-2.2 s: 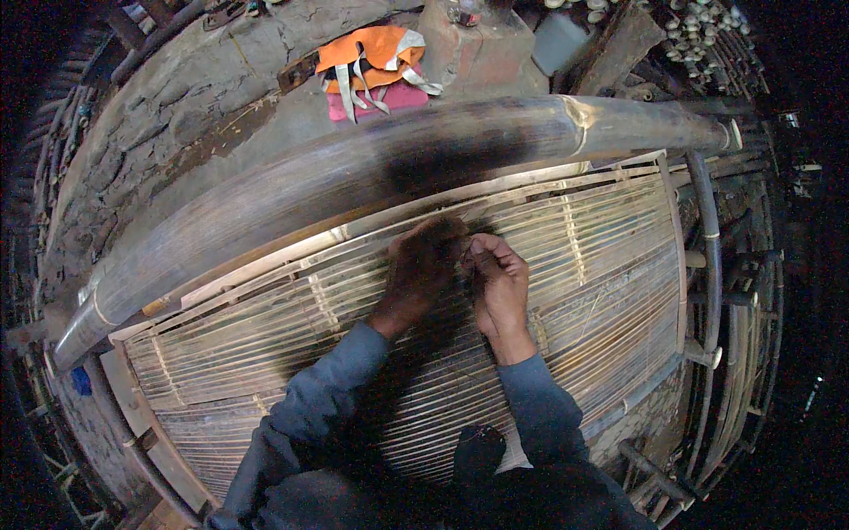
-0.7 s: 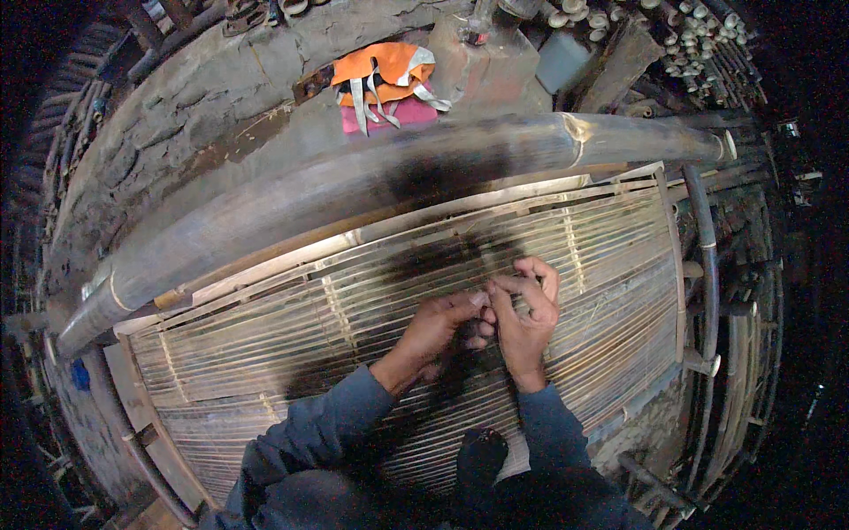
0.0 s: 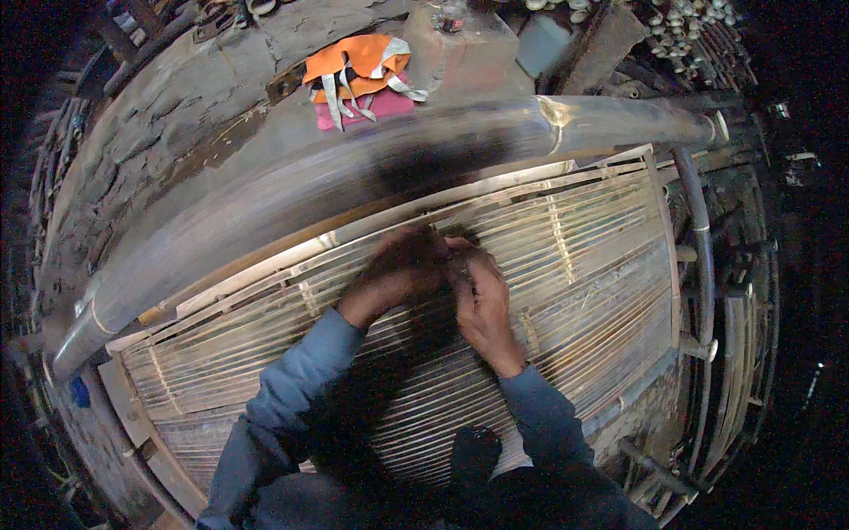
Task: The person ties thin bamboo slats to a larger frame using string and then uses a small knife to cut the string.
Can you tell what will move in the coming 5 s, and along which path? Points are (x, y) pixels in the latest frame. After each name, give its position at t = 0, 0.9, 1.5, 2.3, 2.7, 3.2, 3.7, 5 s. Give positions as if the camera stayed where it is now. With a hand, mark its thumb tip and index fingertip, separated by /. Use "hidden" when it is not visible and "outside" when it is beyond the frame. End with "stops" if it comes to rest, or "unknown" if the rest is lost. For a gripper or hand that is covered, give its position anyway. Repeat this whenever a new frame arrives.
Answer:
knife with dark handle: hidden hidden hidden hidden hidden (596, 430) (585, 413) (634, 437)
thin bamboo binding string: (443, 245) (455, 249) (440, 254) hidden hidden hidden (423, 311) hidden
left hand: (447, 269)/(441, 256) (449, 254)/(444, 240) (440, 260)/(431, 247) (433, 269)/(440, 264) (424, 228)/(420, 234) (422, 220)/(434, 224) (417, 287)/(429, 287) (459, 464)/(459, 456)
right hand: (457, 269)/(455, 254) (461, 249)/(461, 240) (456, 261)/(452, 260) (430, 366)/(426, 345) (518, 460)/(518, 447) (573, 519)/(571, 515) (568, 411)/(578, 407) (596, 472)/(587, 457)

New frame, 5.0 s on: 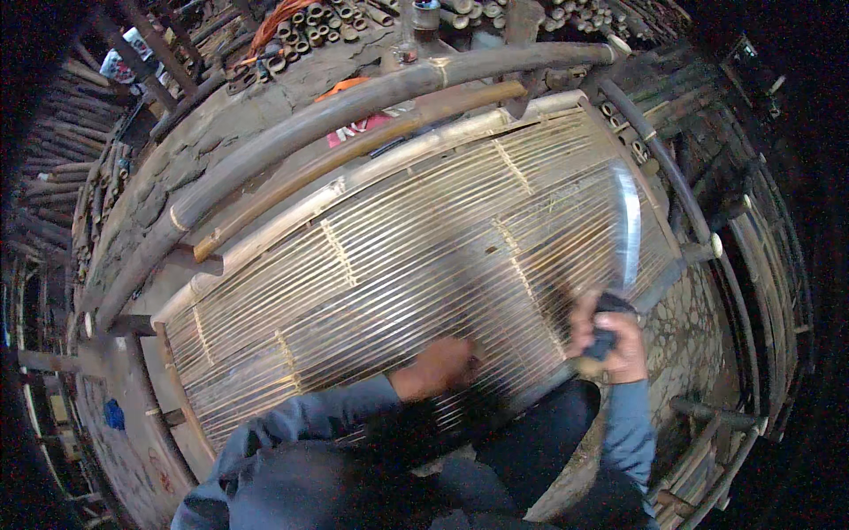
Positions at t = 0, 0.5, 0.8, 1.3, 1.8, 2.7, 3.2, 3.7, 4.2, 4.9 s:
knife with dark handle: (624, 272) (686, 328) (703, 346) (519, 286) (543, 300) (525, 255) (567, 258) (512, 326) (483, 239) (441, 248)
thin bamboo binding string: hidden hidden hidden hidden hidden hidden (461, 258) (454, 217) (450, 270) (430, 254)
left hand: (470, 373)/(470, 367) (371, 300)/(386, 280) (290, 260)/(288, 255) (337, 244)/(338, 241) (414, 234)/(417, 232) (451, 248)/(452, 240) (466, 264)/(462, 270) (453, 220)/(456, 211) (450, 285)/(447, 271) (427, 256)/(431, 267)
right hand: (602, 323)/(588, 314) (742, 349)/(736, 349) (690, 349)/(701, 346) (496, 323)/(506, 307) (526, 346)/(536, 323) (505, 300)/(502, 290) (537, 289)/(544, 269) (532, 376)/(554, 316) (480, 291)/(491, 263) (454, 294)/(476, 243)

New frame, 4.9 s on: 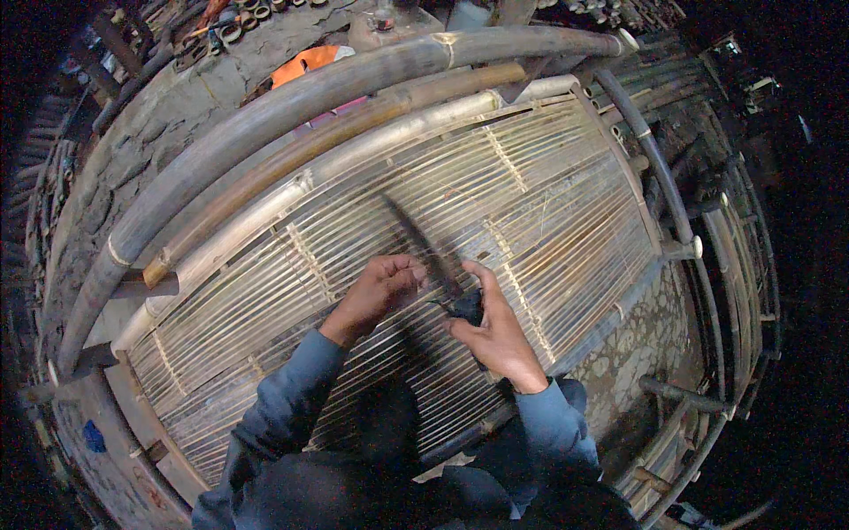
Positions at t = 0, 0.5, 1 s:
knife with dark handle: (436, 264) (465, 265) (531, 316)
thin bamboo binding string: (422, 269) (436, 282) (434, 257)
left hand: (419, 272)/(423, 283) (429, 284)/(425, 286) (429, 255)/(435, 272)
right hand: (455, 319)/(478, 260) (487, 315)/(501, 267) (513, 359)/(507, 316)

